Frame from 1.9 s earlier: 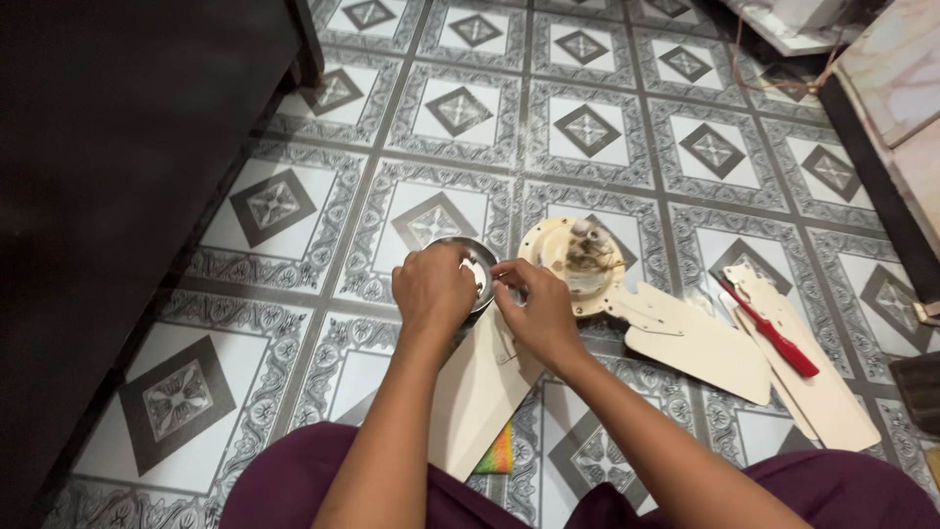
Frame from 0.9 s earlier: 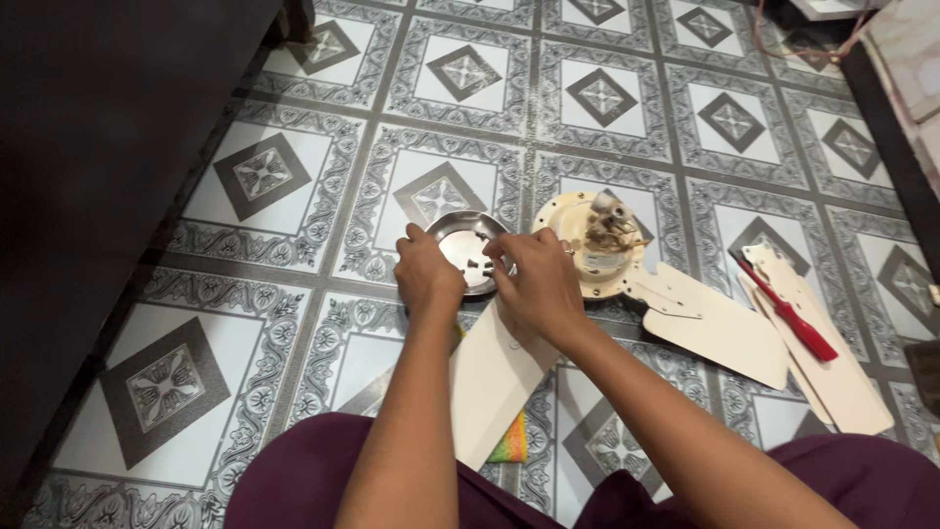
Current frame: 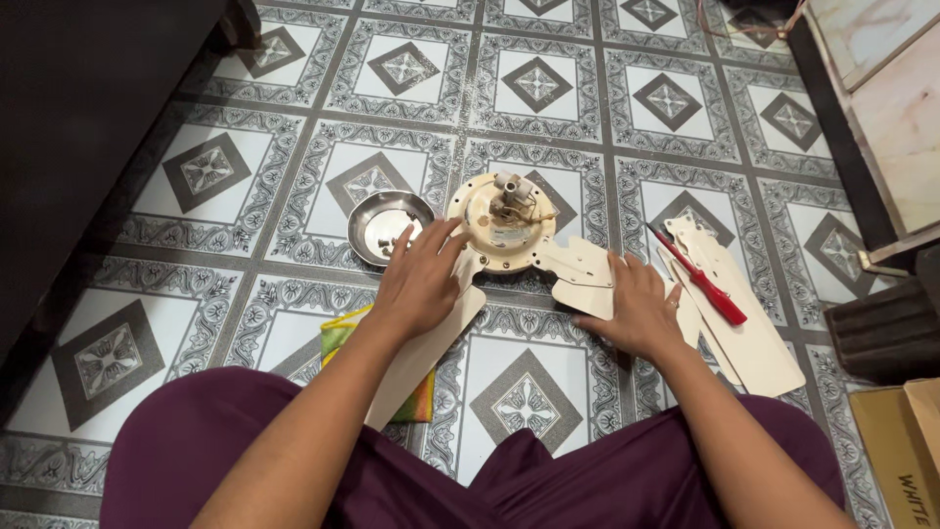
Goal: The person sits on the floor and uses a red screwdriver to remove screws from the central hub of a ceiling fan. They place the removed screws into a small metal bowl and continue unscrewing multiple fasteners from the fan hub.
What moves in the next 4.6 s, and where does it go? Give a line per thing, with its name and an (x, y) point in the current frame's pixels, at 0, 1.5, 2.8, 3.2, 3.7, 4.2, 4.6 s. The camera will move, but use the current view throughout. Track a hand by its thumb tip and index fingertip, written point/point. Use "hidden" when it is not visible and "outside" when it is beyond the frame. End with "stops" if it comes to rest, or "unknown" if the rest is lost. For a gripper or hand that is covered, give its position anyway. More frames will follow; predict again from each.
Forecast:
red screwdriver: (702, 281) (724, 268) (711, 266) (677, 289) (661, 298) (626, 260) (574, 230)
cream fan blade: (605, 287) (650, 288) (753, 310) stops
left hand: (447, 282)/(465, 236) (608, 254)/(605, 253) (571, 307)/(596, 293) (461, 292)/(441, 245) (472, 310)/(445, 278) (473, 304)/(475, 256) (480, 327)/(485, 258)
right hand: (574, 331)/(613, 251) (723, 281)/(726, 273) (703, 267)/(711, 268) (672, 303)/(682, 298) (663, 311)/(672, 294) (631, 266)/(639, 259) (580, 226)/(591, 222)

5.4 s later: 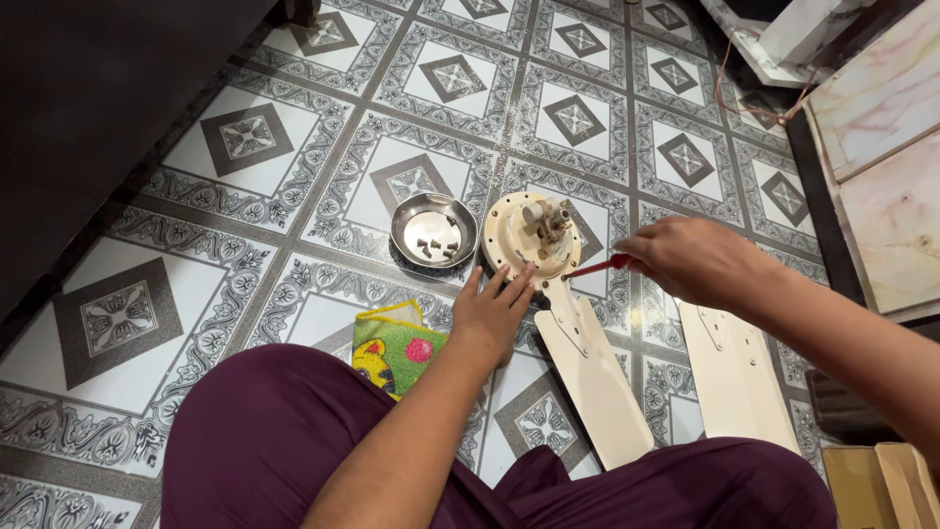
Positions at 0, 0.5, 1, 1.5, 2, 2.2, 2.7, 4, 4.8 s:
red screwdriver: (620, 262) (623, 273) (634, 277) (628, 265) (637, 263) (631, 257) (628, 252) (646, 251) (630, 248)
right hand: (621, 269)/(619, 253) (633, 283)/(651, 271) (640, 288)/(646, 278) (635, 266)/(633, 256) (672, 277)/(665, 267) (655, 262)/(653, 245) (647, 254)/(664, 246) (688, 245)/(693, 236) (647, 246)/(683, 238)

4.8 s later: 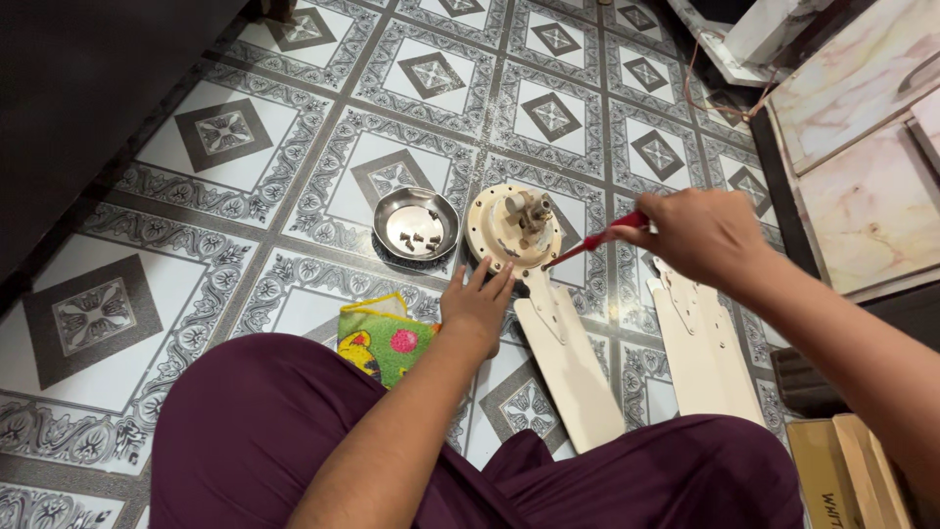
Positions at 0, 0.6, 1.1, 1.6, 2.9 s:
red screwdriver: (599, 238) (617, 267) (605, 253) (605, 272) (612, 262)
left hand: (483, 337)/(513, 272) (502, 347)/(512, 274) (486, 335)/(516, 277) (488, 338)/(517, 281) (489, 332)/(509, 298)
right hand: (615, 236)/(649, 229) (653, 245)/(673, 288) (631, 257)/(637, 243) (611, 272)/(618, 300) (610, 252)/(609, 275)

